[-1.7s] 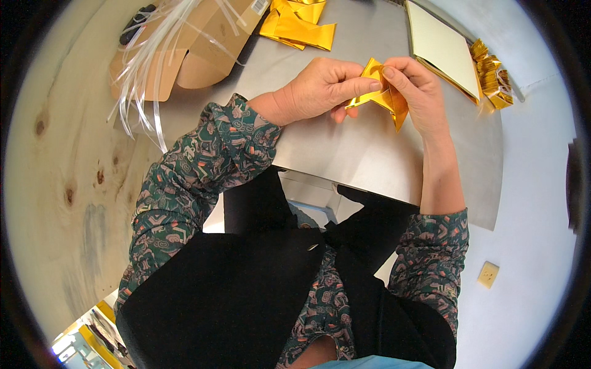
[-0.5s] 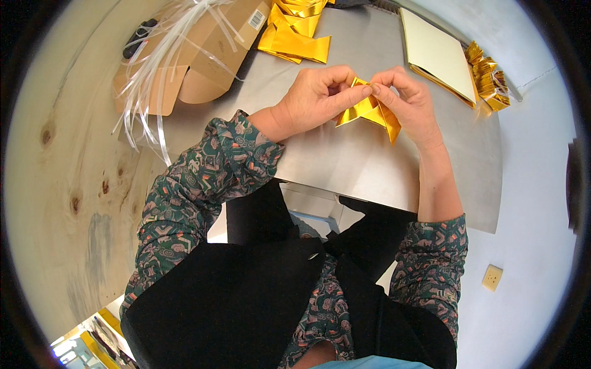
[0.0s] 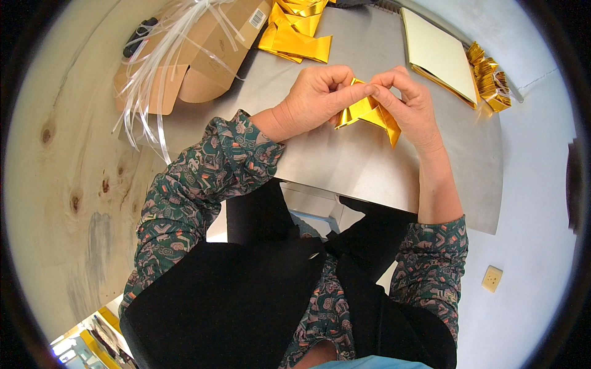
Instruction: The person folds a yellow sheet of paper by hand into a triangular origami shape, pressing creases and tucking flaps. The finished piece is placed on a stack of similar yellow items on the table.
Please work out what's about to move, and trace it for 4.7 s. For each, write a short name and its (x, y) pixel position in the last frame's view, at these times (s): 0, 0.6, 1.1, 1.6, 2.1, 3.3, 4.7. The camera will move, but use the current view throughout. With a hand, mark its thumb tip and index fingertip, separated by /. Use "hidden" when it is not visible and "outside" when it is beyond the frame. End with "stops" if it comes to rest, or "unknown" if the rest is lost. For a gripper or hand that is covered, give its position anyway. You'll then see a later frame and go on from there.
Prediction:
folded gold paper ingot: (370, 109) (367, 109) (375, 105) (373, 108) (376, 107) (388, 94) (358, 69)
left hand: (367, 89)/(349, 103) (362, 79)/(358, 98) (365, 89)/(357, 106) (364, 90)/(357, 102) (366, 94)/(360, 106) (362, 99)/(355, 112) (337, 49)/(331, 61)
right hand: (371, 91)/(369, 89) (369, 90)/(368, 88) (377, 85)/(373, 87) (373, 87)/(368, 86) (375, 86)/(371, 87) (395, 74)/(389, 76) (378, 77)/(373, 76)

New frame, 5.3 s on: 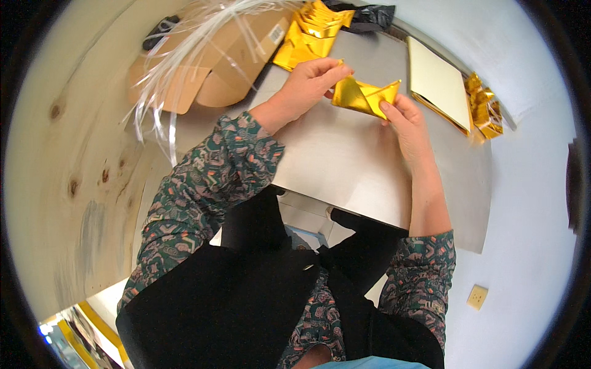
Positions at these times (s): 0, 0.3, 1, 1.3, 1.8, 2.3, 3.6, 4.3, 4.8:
folded gold paper ingot: (365, 97) (361, 94) (364, 94) (360, 93) (359, 97) (359, 93) (314, 54) (347, 91) (359, 87)
folded gold paper ingot: (305, 52) (315, 63) (337, 80) (335, 85) (353, 106) (355, 103) (319, 61) stops
left hand: (343, 67)/(346, 75) (296, 50)/(283, 39) (332, 73)/(331, 73) (336, 75)/(336, 77) (343, 82)/(335, 89) (340, 75)/(338, 80) (296, 50)/(289, 46) (331, 64)/(335, 64) (339, 66)/(346, 65)
right hand: (382, 102)/(377, 102) (376, 105)/(374, 101) (379, 102)/(378, 101) (377, 104)/(378, 105) (377, 104)/(383, 106) (382, 100)/(379, 99) (377, 104)/(374, 94) (375, 107)/(375, 87) (379, 106)/(380, 92)

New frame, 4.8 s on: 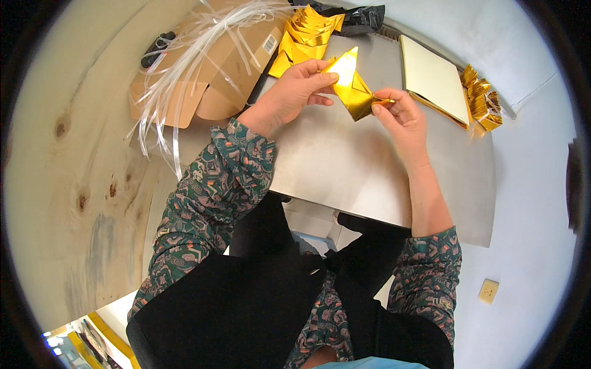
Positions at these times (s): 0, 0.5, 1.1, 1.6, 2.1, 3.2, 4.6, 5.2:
folded gold paper ingot: (355, 89) (352, 115) (359, 78) (365, 92) (368, 100) (373, 108) (376, 114) (377, 118)
left hand: (333, 71)/(340, 69) (346, 98)/(365, 104) (348, 77)/(357, 91) (354, 89)/(365, 97) (358, 93)/(368, 108) (359, 115)/(364, 101) (361, 108)/(366, 98) (363, 113)/(370, 103)
right hand: (375, 107)/(375, 93) (375, 106)/(373, 93) (383, 96)/(385, 90) (366, 112)/(371, 99) (368, 107)/(369, 107) (376, 110)/(377, 100) (378, 110)/(384, 106) (378, 112)/(384, 108)

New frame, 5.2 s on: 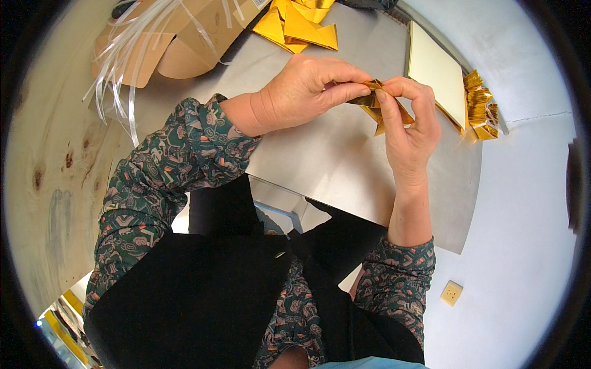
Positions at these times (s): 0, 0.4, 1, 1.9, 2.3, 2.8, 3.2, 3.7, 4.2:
folded gold paper ingot: (377, 101) (374, 102) (372, 102) (369, 105) (370, 108) (368, 110) (370, 108) (370, 116) (370, 122)
left hand: (362, 93)/(371, 82) (359, 105)/(359, 95) (363, 117)/(365, 106) (363, 116)/(366, 105) (362, 106)/(364, 103) (363, 109)/(362, 107) (366, 105)/(363, 106) (361, 111)/(356, 107) (363, 116)/(356, 112)
right hand: (378, 94)/(387, 92) (374, 95)/(382, 94) (373, 98)/(381, 96) (370, 101)/(377, 96) (374, 99)/(381, 98) (370, 101)/(379, 99) (374, 97)/(382, 94) (371, 104)/(374, 100) (371, 106)/(374, 101)

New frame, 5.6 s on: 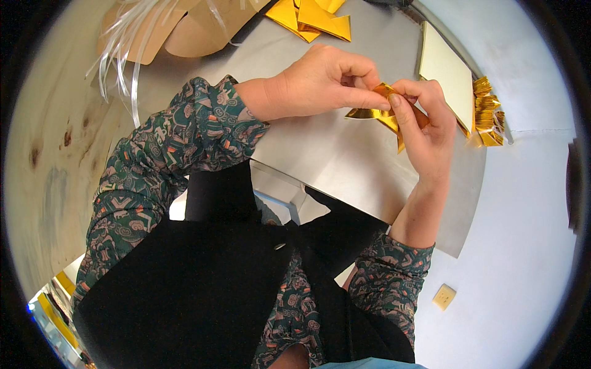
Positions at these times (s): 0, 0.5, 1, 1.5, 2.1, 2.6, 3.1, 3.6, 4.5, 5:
folded gold paper ingot: (388, 109) (393, 110) (392, 110) (391, 110) (393, 101) (392, 102) (388, 100) (386, 103) (392, 75) (387, 53)
left hand: (379, 103)/(374, 102) (381, 107)/(366, 115) (378, 107)/(357, 111) (374, 106)/(355, 108) (378, 101)/(356, 105) (379, 101)/(356, 105) (379, 98)/(357, 105) (378, 96)/(360, 105) (370, 74)/(376, 53) (353, 47)/(373, 46)
right hand: (392, 100)/(394, 92) (399, 91)/(396, 87) (396, 91)/(394, 86) (395, 91)/(391, 88) (385, 99)/(386, 88) (385, 97)/(385, 93) (385, 95)/(387, 95) (393, 92)/(386, 98) (404, 87)/(409, 77) (421, 74)/(416, 59)

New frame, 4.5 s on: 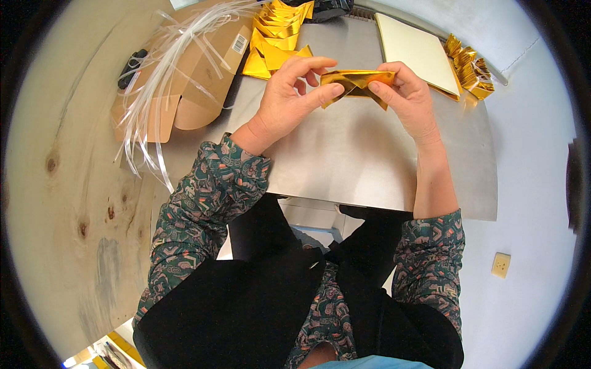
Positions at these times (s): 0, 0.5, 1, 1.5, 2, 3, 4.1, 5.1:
folded gold paper ingot: (356, 83) (342, 67) (340, 71) (336, 73) (353, 73) (349, 91) (357, 95) (364, 104)
left hand: (336, 92)/(334, 71) (313, 76)/(324, 69) (326, 72)/(330, 63) (326, 68)/(325, 69) (351, 100)/(346, 66) (336, 104)/(339, 89) (344, 105)/(347, 88) (350, 109)/(355, 93)
right hand: (371, 88)/(372, 76) (379, 69)/(371, 57) (363, 83)/(372, 58) (352, 92)/(354, 79) (361, 79)/(358, 81) (359, 90)/(357, 78) (352, 96)/(361, 89) (356, 95)/(361, 91)

